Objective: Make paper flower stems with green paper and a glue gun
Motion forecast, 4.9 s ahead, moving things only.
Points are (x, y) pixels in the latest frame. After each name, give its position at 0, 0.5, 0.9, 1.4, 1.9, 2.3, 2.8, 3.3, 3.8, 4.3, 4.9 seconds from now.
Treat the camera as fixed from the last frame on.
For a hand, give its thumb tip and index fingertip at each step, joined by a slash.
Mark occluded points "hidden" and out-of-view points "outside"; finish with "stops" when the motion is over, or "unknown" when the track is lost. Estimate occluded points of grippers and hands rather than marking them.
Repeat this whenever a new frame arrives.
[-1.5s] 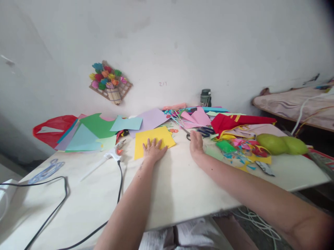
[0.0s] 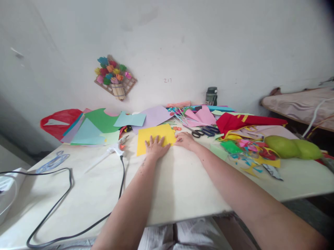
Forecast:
right hand: (174, 144)/(176, 143) (174, 145)/(176, 137) (176, 143)/(176, 130) (176, 145)/(178, 131) (176, 145)/(178, 131) (172, 140)/(170, 135) (163, 147)/(162, 147) (164, 147)/(165, 147) (162, 148)/(164, 146) (161, 148)/(164, 143) (161, 149)/(163, 134)

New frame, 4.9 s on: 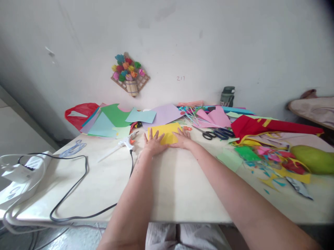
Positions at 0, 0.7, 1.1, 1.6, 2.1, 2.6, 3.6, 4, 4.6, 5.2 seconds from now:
left hand: (168, 145)/(163, 134) (168, 146)/(162, 135) (167, 146)/(159, 135) (152, 152)/(153, 147) (153, 152)/(152, 150) (152, 152)/(150, 150) (151, 151)/(148, 148) (151, 149)/(145, 137) (157, 148)/(150, 138) (153, 148)/(148, 137)
right hand: (169, 147)/(172, 132) (173, 146)/(176, 133) (173, 146)/(177, 132) (172, 146)/(175, 135) (162, 148)/(160, 146) (161, 148)/(161, 148) (158, 149)/(162, 146) (158, 150)/(159, 138) (158, 149)/(162, 137) (158, 149)/(163, 136)

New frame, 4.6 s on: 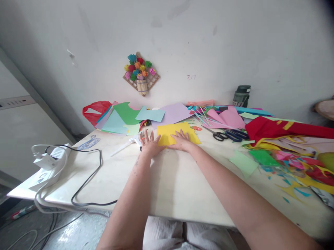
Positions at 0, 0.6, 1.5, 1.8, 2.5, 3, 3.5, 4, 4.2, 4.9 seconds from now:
left hand: (166, 146)/(159, 136) (162, 145)/(157, 135) (159, 148)/(154, 137) (161, 146)/(156, 137) (170, 143)/(167, 132) (182, 149)/(179, 141) (179, 145)/(180, 140) (182, 145)/(182, 146) (181, 144)/(181, 145) (182, 143)/(182, 143)
right hand: (167, 147)/(171, 135) (167, 147)/(172, 135) (164, 147)/(167, 137) (162, 147)/(167, 135) (175, 146)/(180, 134) (190, 142)/(190, 138) (191, 144)/(190, 144) (190, 143)/(189, 143) stops

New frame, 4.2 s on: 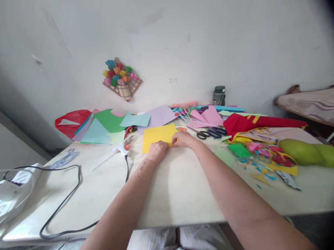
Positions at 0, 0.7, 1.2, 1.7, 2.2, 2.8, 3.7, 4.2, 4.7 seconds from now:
left hand: (167, 147)/(168, 148) (167, 146)/(168, 146) (166, 146)/(167, 146) (166, 146)/(165, 147) (166, 146)/(164, 147) (168, 146)/(163, 137) (169, 144)/(166, 137) (171, 144)/(168, 137) (171, 146)/(170, 146)

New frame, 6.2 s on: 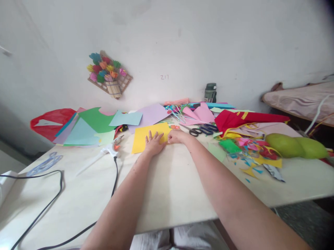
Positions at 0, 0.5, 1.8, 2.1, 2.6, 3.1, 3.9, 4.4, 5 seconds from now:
left hand: (167, 142)/(163, 134) (167, 142)/(165, 135) (166, 143)/(164, 135) (168, 142)/(163, 135) (169, 142)/(162, 135) (160, 149)/(159, 138) (153, 148)/(151, 147) stops

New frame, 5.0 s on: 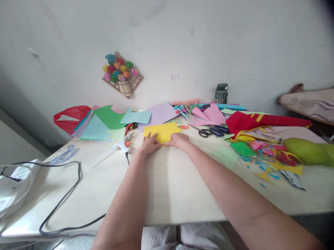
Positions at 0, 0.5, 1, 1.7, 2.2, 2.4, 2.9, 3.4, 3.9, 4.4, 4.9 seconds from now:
left hand: (162, 145)/(159, 147) (162, 145)/(158, 141) (161, 145)/(160, 139) (162, 145)/(164, 142) (162, 145)/(161, 140) (155, 142)/(154, 140) (149, 152)/(149, 147) (152, 149)/(151, 147) (151, 148)/(149, 147) (151, 149)/(148, 149) (150, 148)/(150, 140)
right hand: (164, 144)/(171, 142) (164, 145)/(172, 142) (169, 144)/(172, 143) (173, 143)/(172, 142) (163, 139)/(162, 140) (164, 142)/(161, 141) (160, 147)/(159, 146) (162, 146)/(162, 146) (160, 146)/(161, 146) stops

